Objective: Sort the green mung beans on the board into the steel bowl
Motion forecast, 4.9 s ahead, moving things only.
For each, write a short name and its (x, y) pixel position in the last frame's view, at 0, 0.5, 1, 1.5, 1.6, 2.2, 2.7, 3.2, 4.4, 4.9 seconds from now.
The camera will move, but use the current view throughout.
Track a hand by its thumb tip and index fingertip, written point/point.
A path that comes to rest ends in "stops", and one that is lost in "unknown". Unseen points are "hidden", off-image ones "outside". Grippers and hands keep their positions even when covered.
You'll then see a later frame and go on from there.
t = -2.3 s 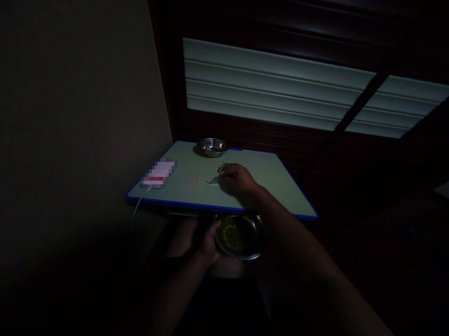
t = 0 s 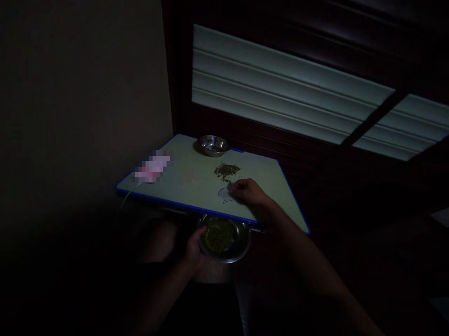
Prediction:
clear plastic scraper: (227, 192) (225, 203) (225, 204) (234, 194) (234, 191) (243, 175) (244, 178) (244, 180) (239, 181) (238, 180)
right hand: (231, 194)/(230, 191) (230, 205)/(228, 201) (231, 206)/(229, 202) (238, 195)/(240, 193) (239, 191)/(242, 191) (248, 180)/(250, 177) (249, 181)/(249, 180) (249, 182)/(248, 183) (243, 184)/(243, 186) (243, 183)/(242, 184)

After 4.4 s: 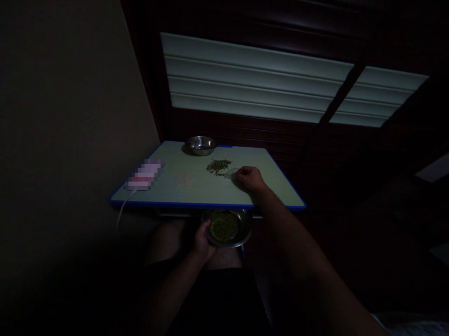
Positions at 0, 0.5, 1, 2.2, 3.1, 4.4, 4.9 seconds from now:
clear plastic scraper: (232, 173) (232, 172) (229, 172) (227, 172) (225, 172) (225, 172) (223, 176)
right hand: (237, 175)/(237, 177) (237, 174)/(236, 176) (235, 174)/(234, 175) (234, 175)/(232, 175) (232, 175)/(229, 176) (231, 176)/(228, 177) (229, 178)/(226, 179)

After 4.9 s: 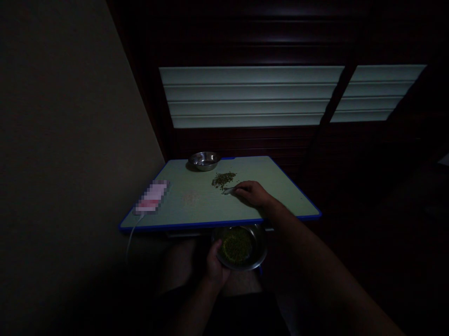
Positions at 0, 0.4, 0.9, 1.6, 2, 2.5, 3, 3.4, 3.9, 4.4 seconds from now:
clear plastic scraper: (229, 190) (230, 190) (230, 192) (224, 200) (225, 209) (226, 213) (227, 196) (239, 176) (234, 182) (232, 185)
right hand: (236, 192)/(233, 193) (238, 191)/(233, 190) (237, 191)/(233, 185) (231, 202)/(231, 196) (232, 211)/(231, 205) (234, 215)/(233, 208) (233, 194)/(236, 193) (245, 181)/(245, 179) (241, 185)/(238, 183) (239, 186)/(236, 184)

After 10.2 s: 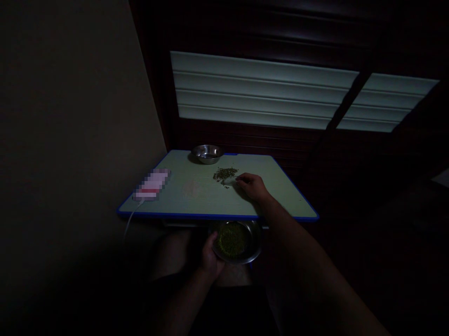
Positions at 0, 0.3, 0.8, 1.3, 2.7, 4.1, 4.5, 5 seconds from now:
clear plastic scraper: (231, 180) (230, 180) (230, 181) (229, 180) (228, 184) (230, 187) (226, 190) (220, 202)
right hand: (238, 182)/(236, 181) (237, 181)/(235, 181) (237, 181)/(234, 181) (236, 182)/(234, 181) (235, 185)/(233, 185) (238, 187)/(235, 182) (234, 192)/(231, 186) (227, 203)/(224, 197)

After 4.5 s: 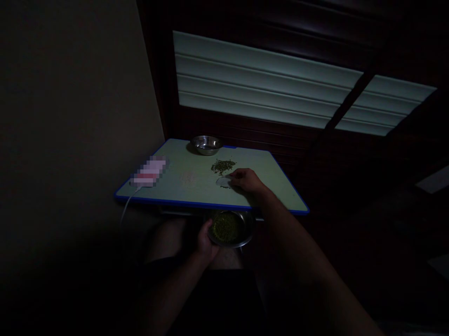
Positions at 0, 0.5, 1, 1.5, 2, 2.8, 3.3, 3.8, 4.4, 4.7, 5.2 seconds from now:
clear plastic scraper: (224, 181) (218, 192) (219, 197) (221, 196) (221, 182) (231, 166) (230, 167) (224, 171) (228, 171) stops
right hand: (231, 183)/(229, 178) (225, 193)/(221, 187) (226, 198)/(223, 192) (229, 199)/(226, 192) (229, 180)/(231, 180) (239, 170)/(236, 167) (235, 171)/(232, 168) (232, 174)/(229, 172) (235, 175)/(232, 175) stops

